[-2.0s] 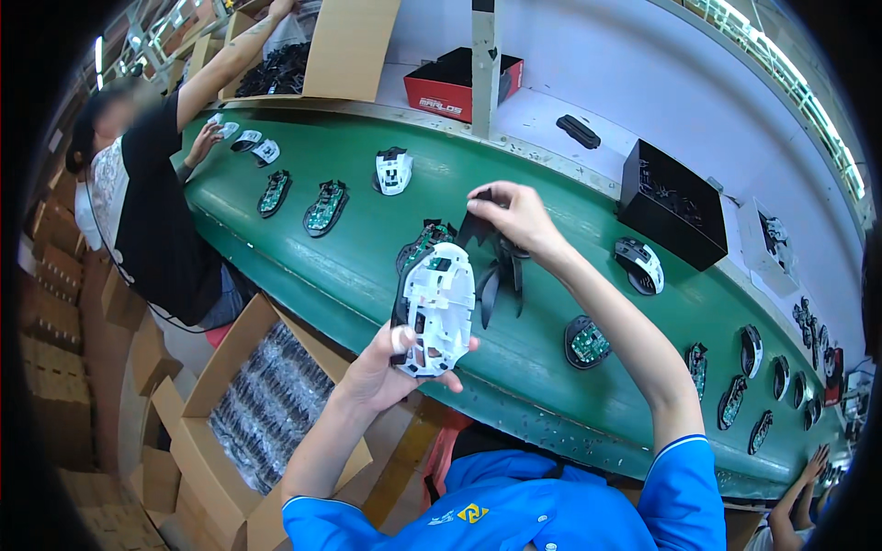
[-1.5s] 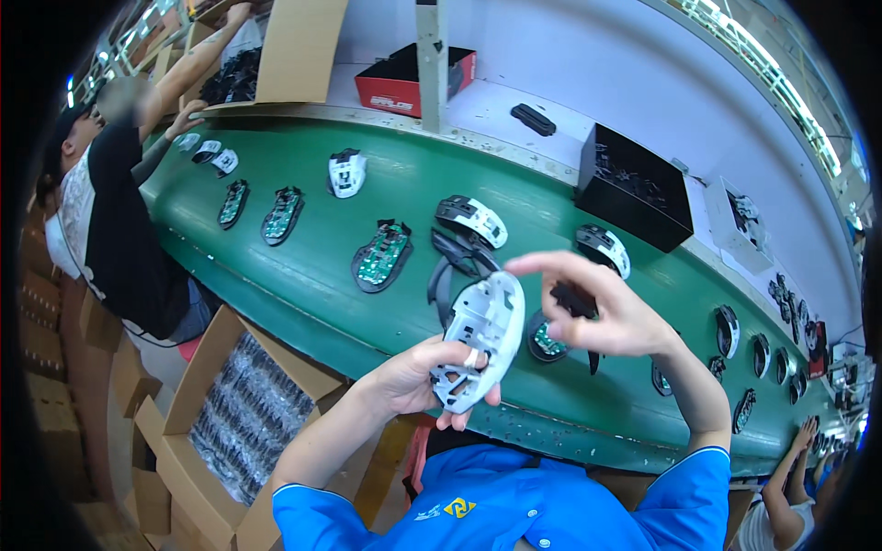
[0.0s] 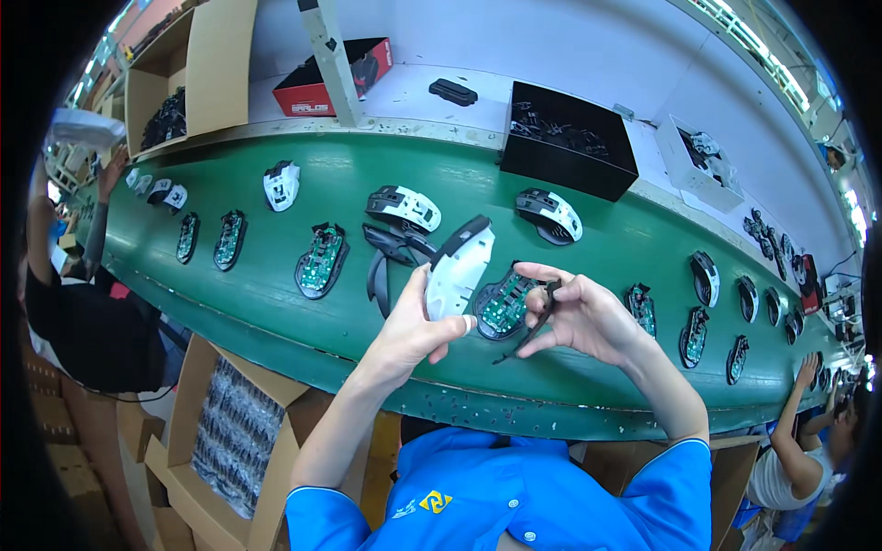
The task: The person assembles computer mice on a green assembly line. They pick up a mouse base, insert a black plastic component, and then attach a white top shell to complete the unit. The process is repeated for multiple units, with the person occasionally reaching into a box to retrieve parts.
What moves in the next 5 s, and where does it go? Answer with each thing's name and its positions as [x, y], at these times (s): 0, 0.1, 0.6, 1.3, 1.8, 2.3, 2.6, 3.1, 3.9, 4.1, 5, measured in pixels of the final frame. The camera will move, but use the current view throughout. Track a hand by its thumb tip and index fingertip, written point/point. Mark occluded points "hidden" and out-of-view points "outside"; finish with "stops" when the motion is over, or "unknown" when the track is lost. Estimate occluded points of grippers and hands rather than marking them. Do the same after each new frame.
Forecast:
white and black mouse top shell: [459, 270] [469, 279] [499, 323] [509, 335] [512, 339] [513, 355] [537, 368] [524, 362] [496, 359] [430, 343] [375, 303]
curved black side panel: [533, 325] [537, 333] [555, 353] [539, 377] [542, 381] [546, 386] [561, 401] [553, 392] [493, 393] [403, 367] [351, 309]
left hand: [470, 318]/[457, 266] [478, 326]/[462, 269] [493, 408]/[474, 268] [508, 414]/[470, 273] [512, 414]/[469, 280] [506, 420]/[489, 314] [520, 435]/[506, 330] [515, 429]/[503, 333] [466, 383]/[487, 335] [365, 349]/[455, 335] [318, 297]/[387, 285]
right hand: [554, 281]/[516, 272] [551, 289]/[522, 278] [583, 315]/[574, 306] [563, 363]/[562, 348] [564, 368]/[565, 353] [562, 375]/[567, 324] [583, 405]/[529, 292] [582, 381]/[525, 293] [584, 346]/[552, 281] [620, 154]/[619, 138] [543, 126]/[539, 125]

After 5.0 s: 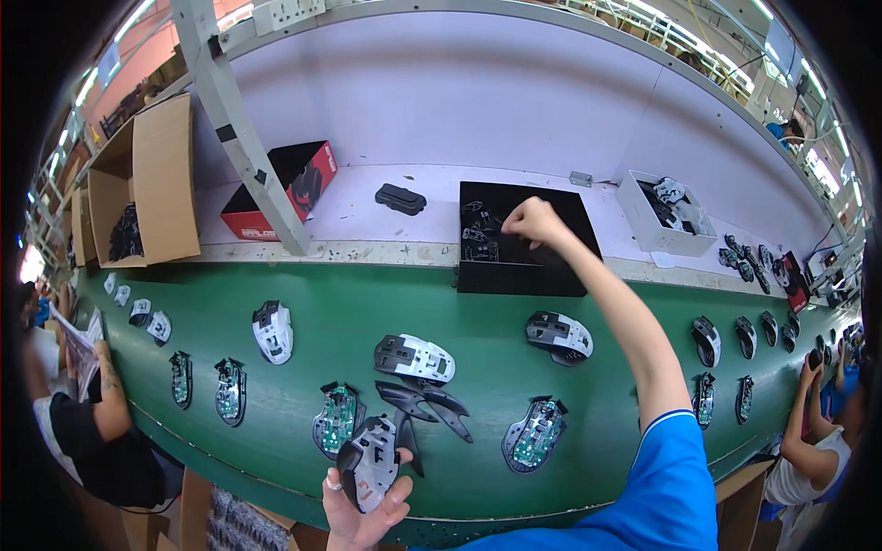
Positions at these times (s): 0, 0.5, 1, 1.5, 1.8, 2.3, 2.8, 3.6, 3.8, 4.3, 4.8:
white and black mouse top shell: [371, 461] [426, 499] outside outside outside outside [463, 547] outside outside outside [639, 337]
curved black side panel: [349, 470] [427, 448] hidden hidden hidden hidden [454, 481] [471, 495] [471, 497] [473, 489] hidden
small black plastic insert: hidden [498, 449] [504, 543] [504, 540] [504, 522] [486, 495] [486, 480] [512, 501] [511, 504] [512, 499] hidden
left hand: [315, 464]/[379, 441] [402, 465]/[468, 456] [489, 518]/[516, 523] [493, 538]/[521, 491] [497, 527]/[508, 491] [476, 499]/[476, 472] [469, 489]/[469, 467] [468, 517]/[463, 481] [469, 521]/[462, 485] [484, 533]/[457, 474] [533, 386]/[563, 347]
right hand: [509, 228]/[505, 227] [546, 437]/[528, 434] [556, 542]/[537, 536] [554, 540]/[520, 532] [524, 536]/[507, 490] [511, 533]/[538, 445] [495, 492]/[526, 439] [492, 502]/[523, 461] [493, 504]/[522, 468] [499, 505]/[524, 459] [643, 347]/[642, 317]

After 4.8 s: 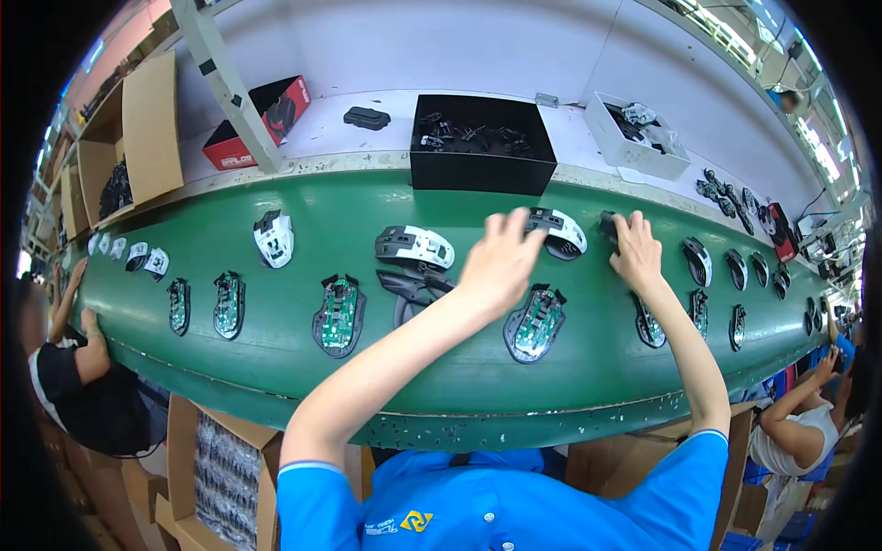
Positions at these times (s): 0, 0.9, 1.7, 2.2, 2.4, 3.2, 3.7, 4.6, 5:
white and black mouse top shell: [557, 231] [537, 239] [474, 270] [450, 305] [449, 306] [458, 329] [472, 344] [445, 357] [427, 351]
curved black side panel: hidden hidden [526, 298] [504, 348] [503, 353] [506, 365] [506, 386] [480, 400] [454, 390]
left hand: [514, 270]/[539, 230] [539, 272]/[516, 216] [488, 286]/[469, 248] [463, 399]/[428, 244] [466, 396]/[419, 248] [458, 402]/[426, 280] [468, 417]/[442, 297] [455, 422]/[440, 319] [416, 397]/[427, 330]
right hand: [622, 252]/[619, 221] [465, 319]/[460, 303] [566, 271]/[544, 244] [536, 324]/[522, 307] [530, 336]/[520, 312] [521, 357]/[533, 291] [523, 378]/[516, 261] [501, 422]/[466, 275] [493, 410]/[451, 282]

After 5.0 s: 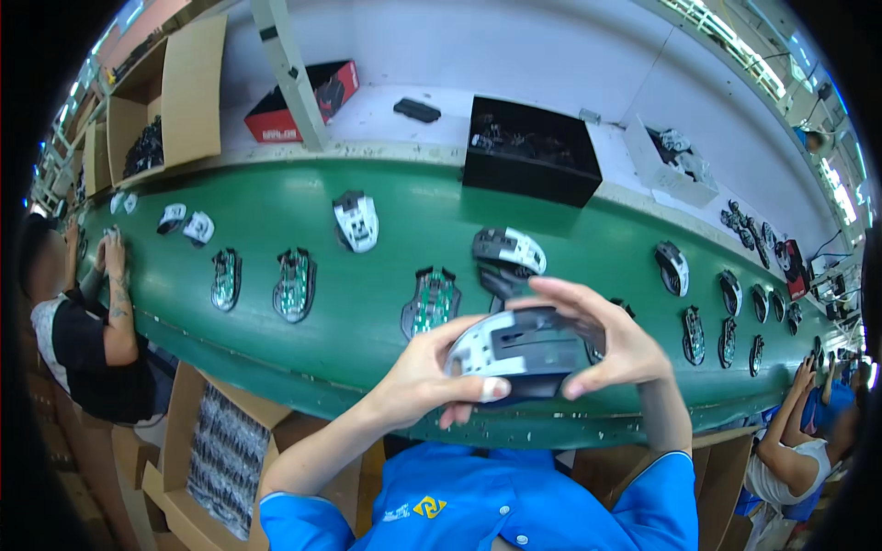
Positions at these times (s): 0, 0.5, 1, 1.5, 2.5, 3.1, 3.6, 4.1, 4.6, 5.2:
white and black mouse top shell: [517, 351] [424, 295] [413, 273] [448, 307] [475, 389] [465, 353] [456, 343] [445, 324] [459, 320] [453, 323]
curved black side panel: [531, 387] [397, 322] [390, 292] [448, 290] hidden [451, 334] [436, 329] [421, 325] [459, 318] [460, 323]
small black plastic insert: hidden hidden hidden [469, 321] [493, 375] [482, 341] [479, 330] [466, 315] [499, 325] [491, 339]
left hand: [503, 392]/[499, 330] [366, 309]/[438, 306] [364, 272]/[435, 284] [433, 303]/[487, 318] [488, 379]/[503, 344] [471, 353]/[474, 318] [454, 343]/[470, 303] [445, 321]/[448, 289] [452, 363]/[454, 294] [450, 361]/[445, 297]
right hand: [566, 406]/[534, 290] [547, 156]/[545, 152] [539, 151]/[538, 148] [519, 319]/[502, 301] [531, 383]/[525, 363] [496, 357]/[488, 273] [481, 354]/[476, 277] [469, 358]/[508, 254] [488, 341]/[528, 255] [480, 357]/[516, 270]

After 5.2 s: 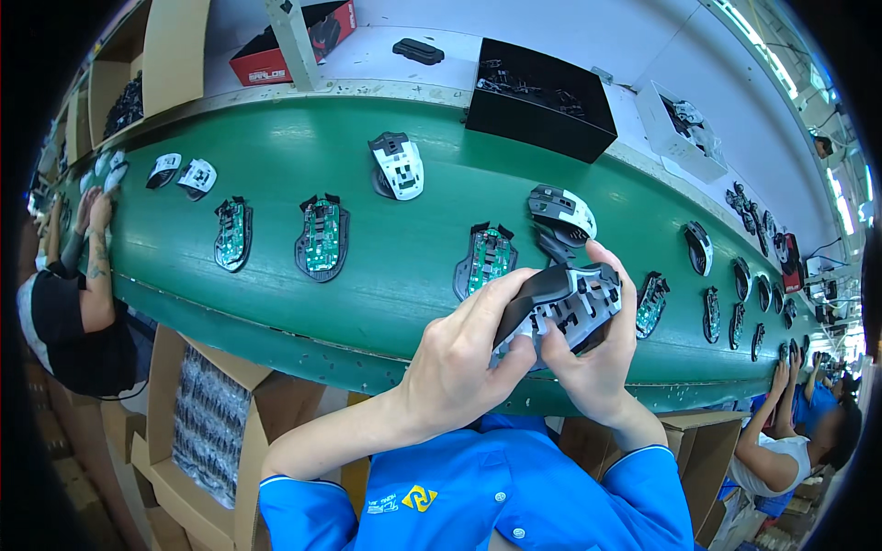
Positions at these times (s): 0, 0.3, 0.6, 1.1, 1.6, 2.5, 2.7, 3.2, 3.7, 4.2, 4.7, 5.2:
white and black mouse top shell: [558, 309] [557, 306] [553, 309] [648, 186] [645, 214] stops
white and black mouse top shell: [562, 211] [562, 211] [562, 211] [562, 211] [556, 180] [535, 239] [530, 262] [516, 279] [511, 296] [522, 317] [493, 306] [488, 323]
curved black side panel: hidden hidden hidden [571, 305] [572, 303] [589, 262] [574, 296] [552, 317] [548, 335] [555, 364] [526, 349] [515, 371]
left hand: [520, 335]/[523, 268] [517, 330]/[522, 266] [515, 335]/[520, 271] [577, 250]/[587, 195] [546, 204]/[557, 169] [559, 275]/[508, 204] [532, 357]/[500, 209] [516, 365]/[487, 224] [502, 377]/[477, 258] [506, 400]/[490, 275] [481, 385]/[467, 272] [467, 400]/[464, 281]
right hand: [545, 329]/[591, 245] [536, 326]/[587, 250] [530, 326]/[586, 256] [658, 196]/[660, 178] [544, 245]/[556, 241] [625, 245]/[606, 238] [608, 272]/[590, 266] [579, 298]/[577, 275] [568, 313]/[583, 281] [589, 373]/[510, 244] [556, 349]/[488, 243] [540, 386]/[490, 255]

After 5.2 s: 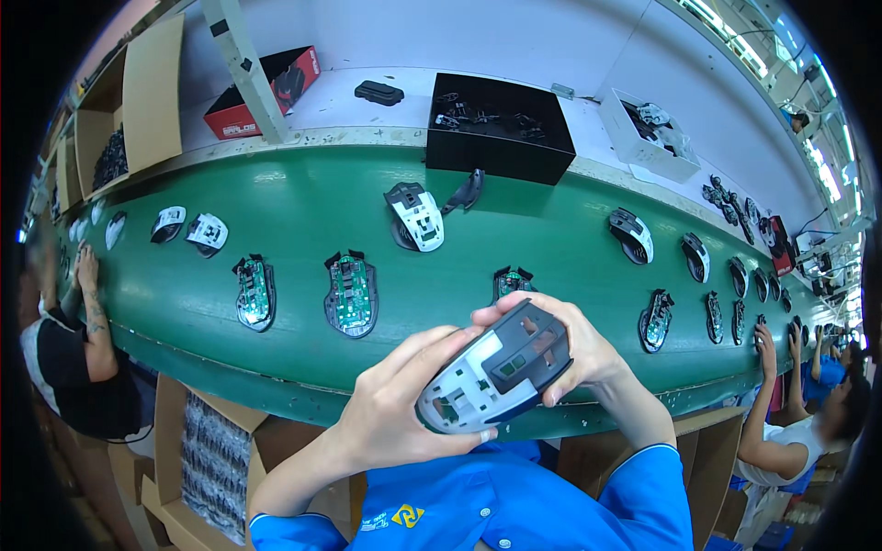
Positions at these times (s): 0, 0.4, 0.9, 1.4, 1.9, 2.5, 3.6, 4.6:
white and black mouse top shell: [495, 368] [488, 372] [387, 336] [338, 301] [375, 285] [423, 365] [445, 396] [447, 362]
curved black side panel: [522, 405] [532, 398] [387, 373] [317, 314] [355, 283] [425, 322] [413, 369] [417, 350]
small black plastic insert: hidden hidden hidden hidden hidden [431, 371] [448, 383] [450, 359]
left hand: [482, 433]/[470, 332] [489, 421]/[476, 329] [343, 377]/[401, 322] [282, 317]/[360, 285] [322, 269]/[392, 266] [398, 334]/[466, 359] [439, 386]/[450, 348] [423, 381]/[419, 330]
right hand: [545, 415]/[490, 304] [525, 424]/[487, 315] [539, 123]/[537, 99] [479, 115]/[479, 110] [485, 107]/[484, 109] [487, 377]/[472, 360] [464, 396]/[444, 321] [449, 373]/[490, 293]

